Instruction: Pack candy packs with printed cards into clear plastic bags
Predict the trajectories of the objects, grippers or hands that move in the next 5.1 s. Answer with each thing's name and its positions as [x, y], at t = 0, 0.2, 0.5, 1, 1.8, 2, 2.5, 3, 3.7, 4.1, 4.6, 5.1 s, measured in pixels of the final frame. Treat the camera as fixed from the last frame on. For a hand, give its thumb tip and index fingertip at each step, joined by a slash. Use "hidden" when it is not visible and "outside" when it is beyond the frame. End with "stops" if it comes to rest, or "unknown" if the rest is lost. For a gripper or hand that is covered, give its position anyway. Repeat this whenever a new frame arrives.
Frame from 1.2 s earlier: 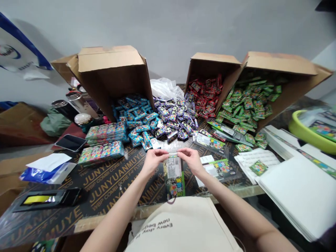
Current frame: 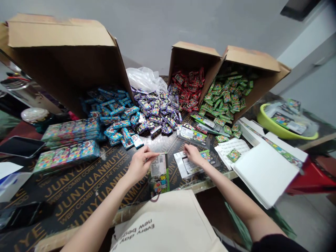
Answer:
clear package with green printed card: [160, 174] [157, 175] [154, 178] [154, 177] [137, 177] [135, 169] [140, 181] [138, 182] [132, 184] [131, 187] [129, 187] [97, 157]
left hand: [155, 157]/[160, 155] [155, 157]/[160, 155] [154, 159]/[154, 159] [158, 158]/[154, 161] [151, 193]/[158, 176] [155, 170]/[162, 153] [142, 161]/[145, 154] [146, 159]/[146, 157] [144, 162]/[146, 160] [139, 163]/[142, 160] [141, 161]/[140, 161] [101, 168]/[97, 158]
right hand: [185, 152]/[184, 153] [184, 149]/[185, 150] [161, 153]/[160, 142] [154, 157]/[154, 145] [177, 154]/[177, 157] [178, 155]/[178, 159] [178, 156]/[178, 160] [162, 149]/[166, 144] [152, 153]/[151, 147] [139, 157]/[145, 156] [138, 160]/[143, 158] [171, 140]/[173, 126]

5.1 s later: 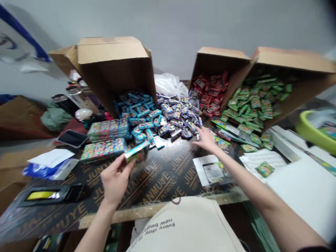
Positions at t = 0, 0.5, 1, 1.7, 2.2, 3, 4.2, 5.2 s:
clear package with green printed card: [136, 153] [104, 149] stops
clear package with green printed card: [216, 142] [208, 132] [166, 166] [163, 150] [167, 175] [169, 177] [180, 177] [171, 177]
left hand: [135, 163]/[132, 153] [134, 155]/[131, 145] [158, 154]/[174, 155] [174, 171]/[168, 145] [166, 163]/[175, 157] [169, 163]/[171, 168] [175, 158]/[176, 153] [162, 160]/[161, 160]
right hand: [193, 144]/[195, 130] [211, 139]/[207, 130] [175, 151]/[175, 138] [178, 154]/[174, 154] [177, 155]/[179, 144] [177, 157]/[174, 151] [183, 154]/[181, 153] [174, 153]/[171, 143]

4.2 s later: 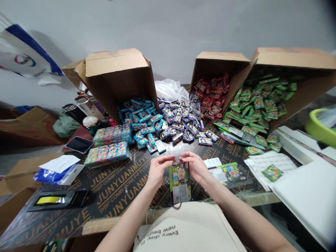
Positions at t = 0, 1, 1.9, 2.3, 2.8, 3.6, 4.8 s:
clear package with green printed card: [180, 182] [170, 181] [145, 181] [143, 180] [152, 174] [151, 175] [160, 170]
blue candy pack: [161, 147] [161, 147] [177, 161] [174, 161] [174, 166] hidden hidden
purple candy pack: [205, 141] [205, 141] [205, 141] [205, 141] [205, 141] [187, 152] hidden
left hand: [174, 162]/[175, 157] [161, 164]/[161, 164] [160, 190]/[162, 166] [162, 183]/[159, 161] [169, 179]/[167, 154] [169, 176]/[164, 157] [175, 175]/[170, 152]
right hand: [182, 158]/[181, 157] [173, 157]/[171, 147] [182, 171]/[177, 150] [177, 172]/[172, 151] [175, 181]/[174, 154] [190, 152]/[188, 145] [189, 146]/[189, 136]

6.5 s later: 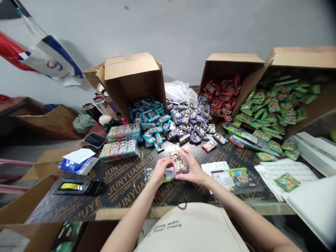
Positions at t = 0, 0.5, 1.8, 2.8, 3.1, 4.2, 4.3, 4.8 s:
clear package with green printed card: [160, 173] [165, 173] [167, 174] [169, 171] [184, 177] [187, 181] [188, 182] [192, 181]
red candy pack: [178, 162] [190, 166] hidden hidden hidden hidden hidden hidden
green candy pack: [287, 183] [287, 183] [209, 167] [184, 161] hidden hidden hidden hidden
left hand: [175, 160]/[177, 163] [174, 182]/[173, 158] [196, 167]/[200, 170] [177, 178]/[172, 155] [177, 160]/[178, 158] [183, 161]/[181, 159] [184, 161]/[182, 158] [186, 163]/[184, 164]
right hand: [178, 176]/[177, 153] [190, 177]/[189, 157] [218, 178]/[222, 150] [189, 172]/[192, 148] [189, 148]/[195, 142] [190, 159]/[189, 159] [191, 159]/[190, 159] [193, 161]/[192, 162]

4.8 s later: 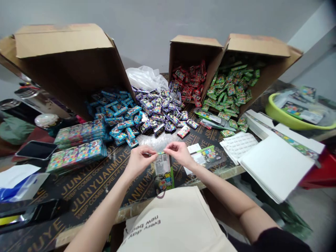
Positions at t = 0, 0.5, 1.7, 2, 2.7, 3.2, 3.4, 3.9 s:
clear package with green printed card: [164, 172] [164, 172] [164, 172] [164, 172] [140, 174] [159, 173] stops
left hand: [158, 155]/[157, 155] [159, 154]/[165, 154] [156, 157]/[158, 157] [160, 155]/[159, 156] [157, 187]/[160, 172] [151, 157]/[153, 155] [152, 158]/[155, 158] [152, 159]/[150, 160]
right hand: [165, 151]/[165, 152] [189, 144]/[190, 144] [157, 152]/[158, 143] [158, 152]/[158, 140] [183, 151]/[183, 152] [180, 142]/[182, 143] [165, 142]/[167, 136] [151, 155]/[150, 141]

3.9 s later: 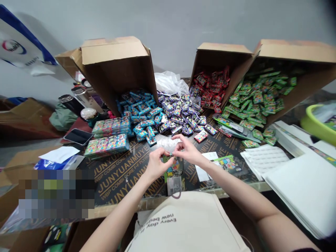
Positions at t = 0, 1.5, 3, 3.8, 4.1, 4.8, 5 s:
clear package with green printed card: [174, 174] [107, 142] stops
clear package with green printed card: hidden hidden [166, 170] [170, 170] [170, 162] [177, 170] [178, 172]
left hand: [172, 158]/[170, 158] [146, 151]/[145, 138] [172, 166]/[178, 155] [169, 159]/[170, 163] [167, 158]/[167, 160] [168, 152]/[172, 151] [171, 152]/[172, 149]
right hand: [173, 154]/[172, 140] [244, 142]/[254, 134] [174, 164]/[177, 156] [173, 152]/[170, 149] [172, 166]/[170, 160] [185, 144]/[178, 148] [183, 148]/[180, 148]

